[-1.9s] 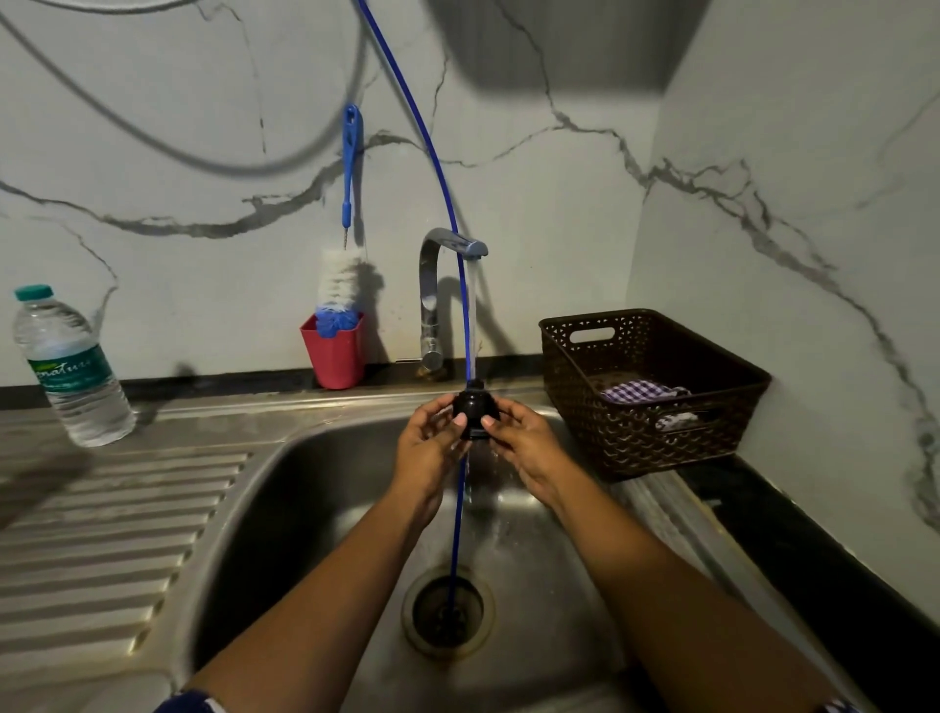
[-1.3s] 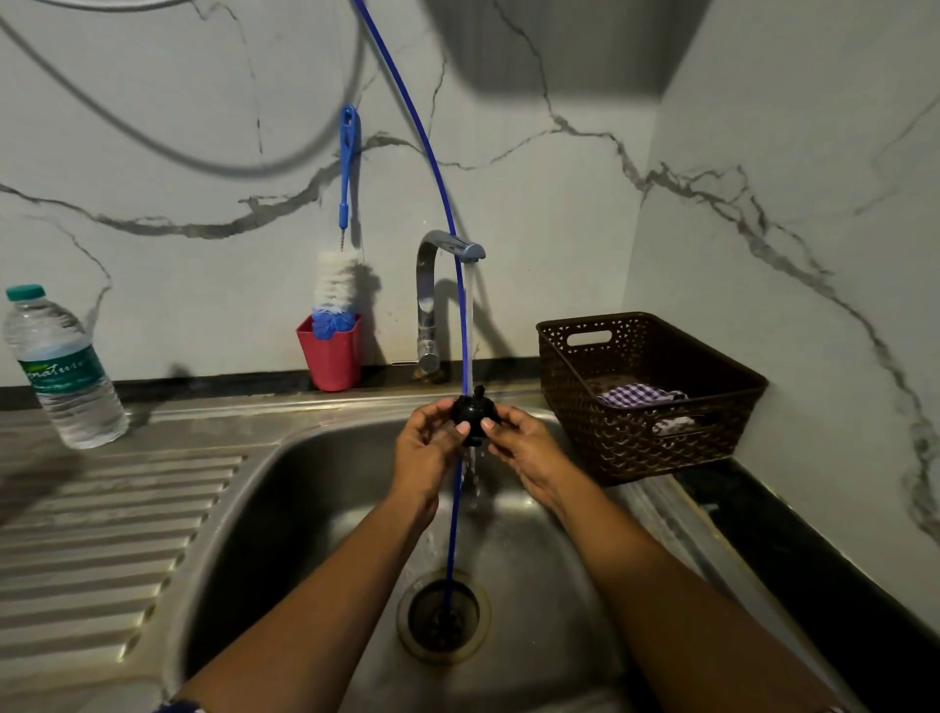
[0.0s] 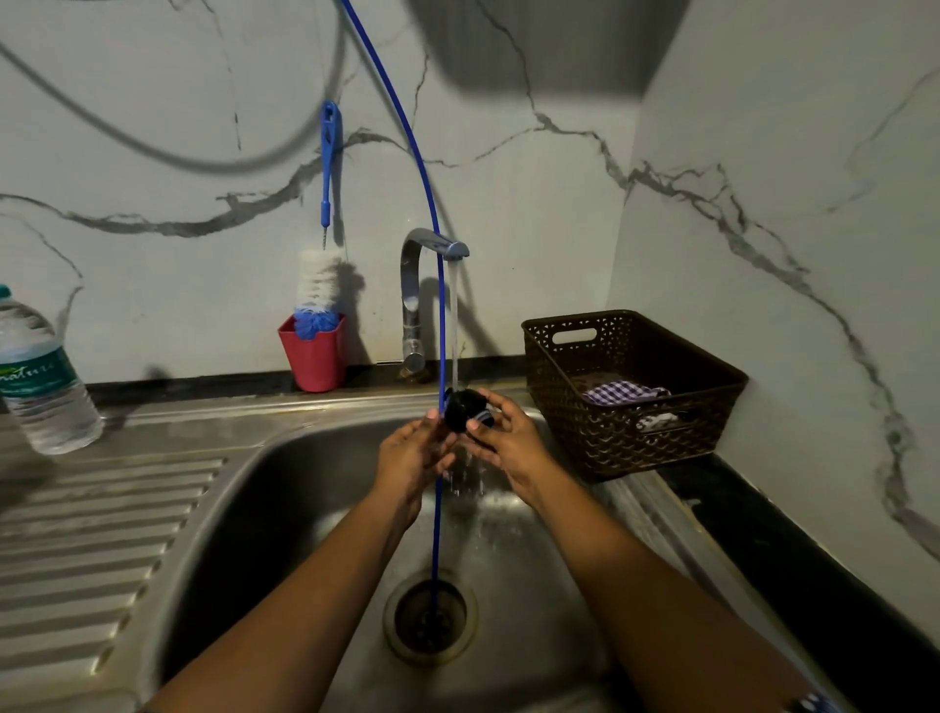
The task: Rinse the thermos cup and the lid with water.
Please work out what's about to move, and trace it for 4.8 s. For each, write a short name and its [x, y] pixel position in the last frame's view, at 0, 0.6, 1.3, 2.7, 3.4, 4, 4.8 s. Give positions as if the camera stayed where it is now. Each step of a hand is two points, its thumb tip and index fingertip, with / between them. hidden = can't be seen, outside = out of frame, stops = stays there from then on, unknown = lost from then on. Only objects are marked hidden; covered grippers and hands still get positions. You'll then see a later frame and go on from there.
left hand: [435, 411]/[446, 416] [441, 419]/[445, 426] [450, 426]/[432, 408] [451, 431]/[451, 412] [438, 414]/[446, 414] [447, 436]/[444, 402] [441, 433]/[444, 416]
right hand: [467, 430]/[474, 393] [469, 434]/[468, 390] [469, 430]/[471, 418] [480, 416]/[479, 403] [465, 447]/[464, 408] [479, 425]/[482, 401] [466, 417]/[475, 392]

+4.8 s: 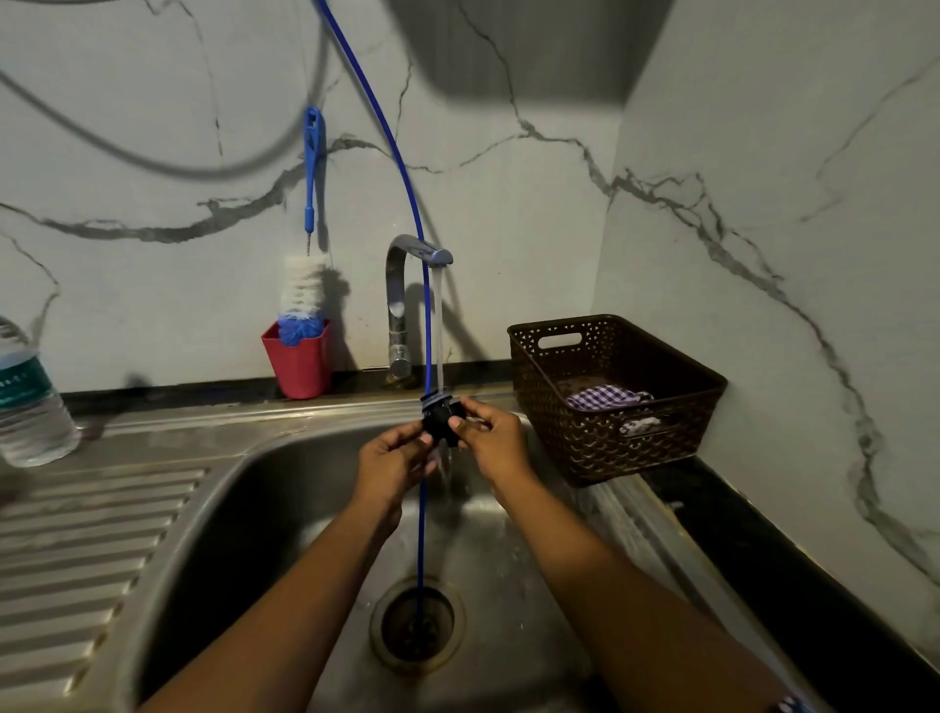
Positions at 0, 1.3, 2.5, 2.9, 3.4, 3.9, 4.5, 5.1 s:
black thermos lid: [442, 418] [446, 427] [386, 411] [387, 497] [378, 457] [383, 450] [376, 452] [325, 463]
left hand: [427, 440]/[430, 422] [422, 417]/[435, 430] [355, 452]/[365, 412] [375, 520]/[378, 513] [345, 466]/[369, 485] [366, 483]/[367, 418] [356, 500]/[364, 430] [309, 527]/[293, 440]
right hand: [452, 424]/[462, 398] [437, 439]/[444, 405] [382, 452]/[382, 384] [374, 520]/[377, 462] [371, 510]/[383, 437] [385, 479]/[389, 425] [367, 502]/[375, 444] [312, 521]/[313, 482]

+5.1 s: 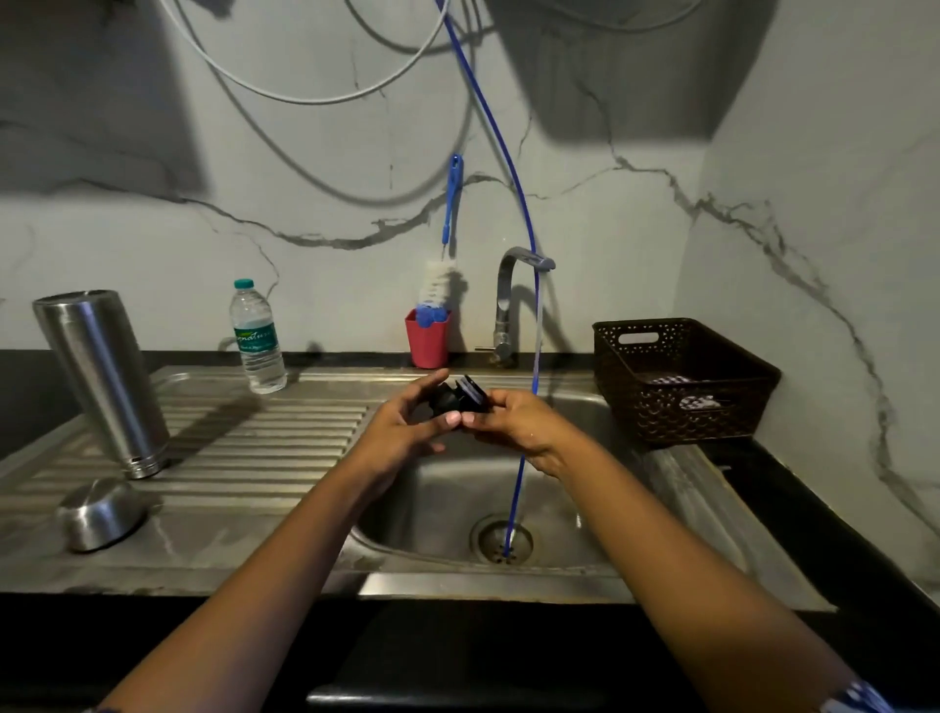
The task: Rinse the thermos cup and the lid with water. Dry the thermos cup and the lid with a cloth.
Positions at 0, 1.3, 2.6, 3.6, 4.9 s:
black thermos lid: [460, 400] hidden [205, 504] stops
purple checkered cloth: [676, 382] [676, 382] [676, 382] [668, 388] [651, 360]
left hand: [463, 422]/[450, 375] [296, 428]/[279, 393] [414, 447]/[383, 407] [654, 395]/[653, 383] [625, 321]/[635, 344]
right hand: [460, 424]/[458, 405] [390, 479]/[389, 473] [491, 342]/[500, 348] [674, 407]/[679, 405] [648, 352]/[655, 338]

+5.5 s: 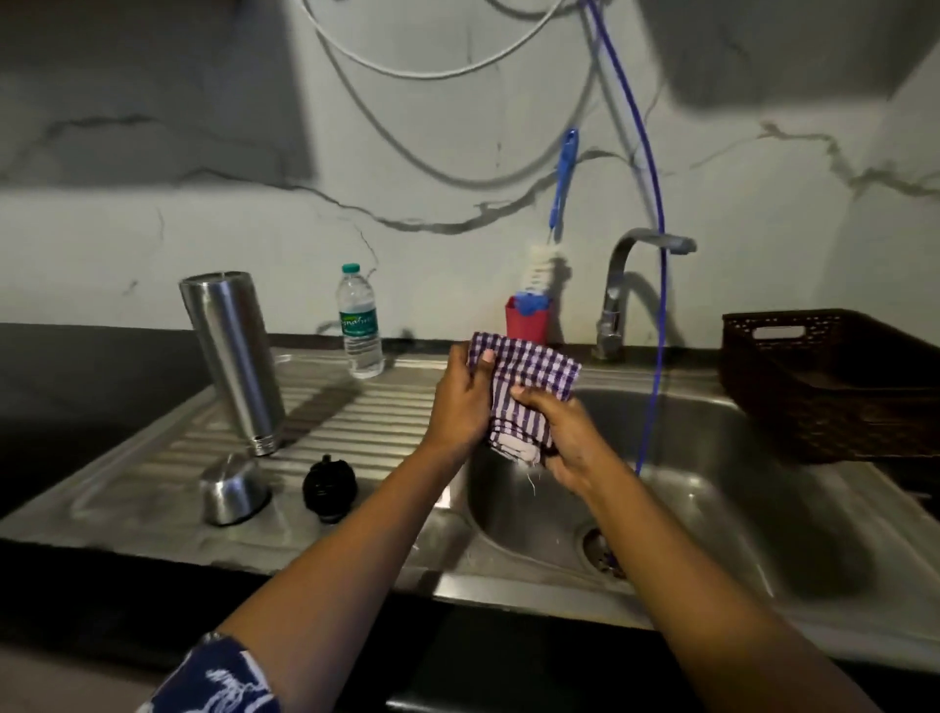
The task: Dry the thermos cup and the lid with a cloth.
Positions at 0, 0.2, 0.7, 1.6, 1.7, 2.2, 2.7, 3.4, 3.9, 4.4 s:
steel thermos flask: [237, 360] [237, 360] [237, 360] [403, 299] [474, 313] [569, 388] [588, 406] [595, 398] [605, 406] [583, 388]
purple checkered cloth: [523, 391] [525, 405] [546, 400] [572, 385] [628, 376] [677, 383] [703, 394] [717, 380] [718, 417] [665, 362]
left hand: [489, 349]/[489, 352] [491, 373]/[488, 367] [368, 315]/[346, 276] [384, 229]/[328, 237] [428, 254]/[408, 272] [515, 365]/[520, 384] [533, 376]/[530, 387] [550, 376]/[531, 384] [578, 376]/[522, 366] [548, 352]/[538, 365]
right hand: [508, 398]/[503, 382] [515, 400]/[511, 390] [544, 396]/[546, 386] [571, 383]/[579, 374] [625, 366]/[636, 354] [665, 386]/[671, 330] [693, 375]/[701, 351] [711, 351]/[708, 344] [705, 368]/[701, 376] [652, 391]/[677, 311]

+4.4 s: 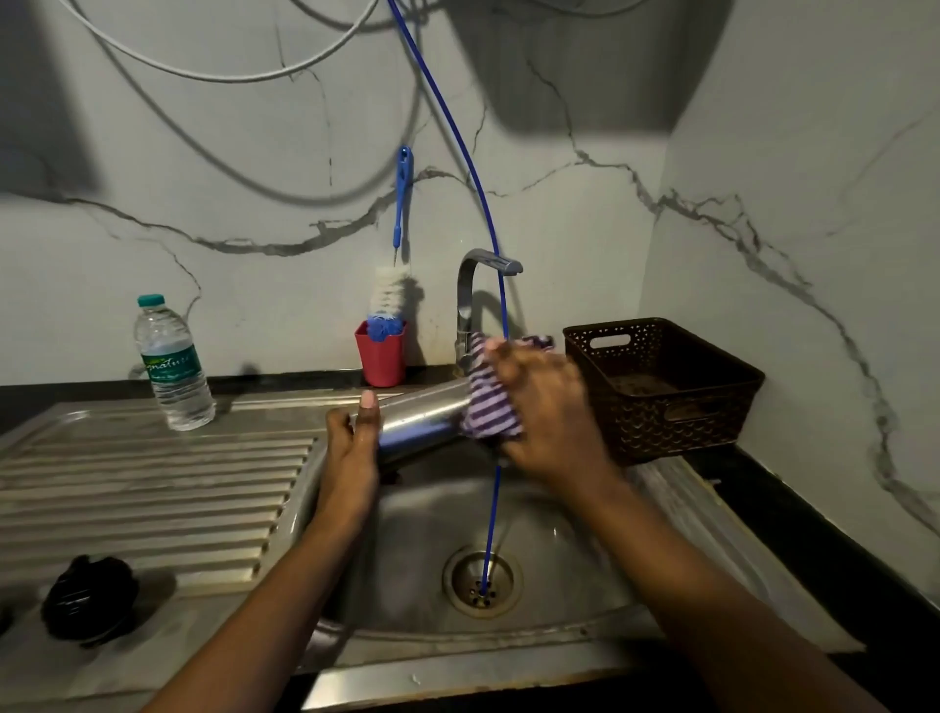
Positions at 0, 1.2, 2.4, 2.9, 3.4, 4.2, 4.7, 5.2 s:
steel thermos flask: [429, 418] [463, 462] [443, 449] [443, 389] [430, 367] [474, 382] [452, 406] [454, 431]
purple checkered cloth: [496, 387] [510, 462] [483, 449] [505, 378] [465, 376] [499, 409] [483, 441] [526, 447]
left hand: [367, 391]/[370, 401] [436, 461]/[423, 414] [403, 426]/[399, 407] [364, 421]/[400, 433] [371, 423]/[417, 426] [417, 435]/[441, 461] [453, 335]/[414, 347] [371, 376]/[376, 403]
right hand: [476, 422]/[492, 339] [482, 480]/[479, 405] [451, 454]/[457, 403] [491, 409]/[483, 351] [436, 358]/[466, 328] [443, 405]/[479, 372] [451, 470]/[483, 376] [500, 495]/[504, 394]

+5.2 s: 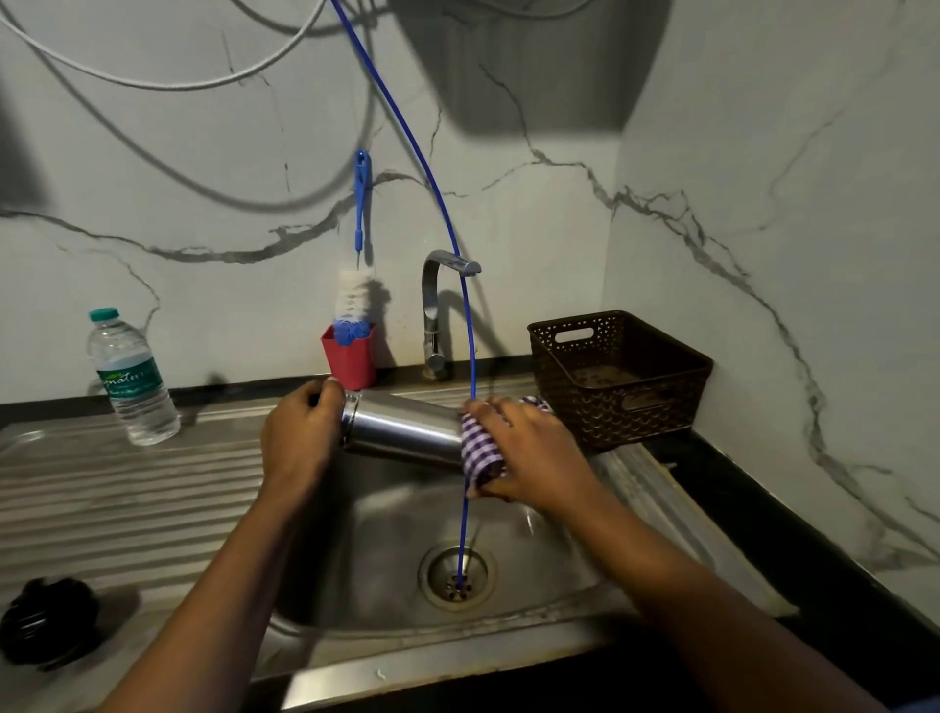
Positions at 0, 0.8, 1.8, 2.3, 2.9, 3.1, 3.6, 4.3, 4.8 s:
steel thermos flask: [416, 431] [408, 411] [387, 444] [421, 399] [409, 440] [404, 445] [406, 457] [373, 446] [385, 436]
purple checkered cloth: [488, 442] [516, 415] [479, 453] [525, 447] [477, 386] [425, 386] [478, 356] [396, 435] [437, 468]
left hand: [331, 382]/[339, 408] [307, 394]/[332, 403] [320, 419]/[336, 432] [337, 395]/[330, 373] [442, 449]/[406, 399] [432, 449]/[407, 400] [419, 420]/[407, 421] [367, 406]/[373, 415] [399, 399]/[374, 405]
right hand: [464, 491]/[465, 393] [468, 401]/[491, 363] [433, 486]/[439, 415] [507, 390]/[492, 408] [435, 389]/[460, 317] [376, 403]/[400, 327] [462, 333]/[477, 312] [391, 464]/[367, 398] [407, 509]/[428, 411]

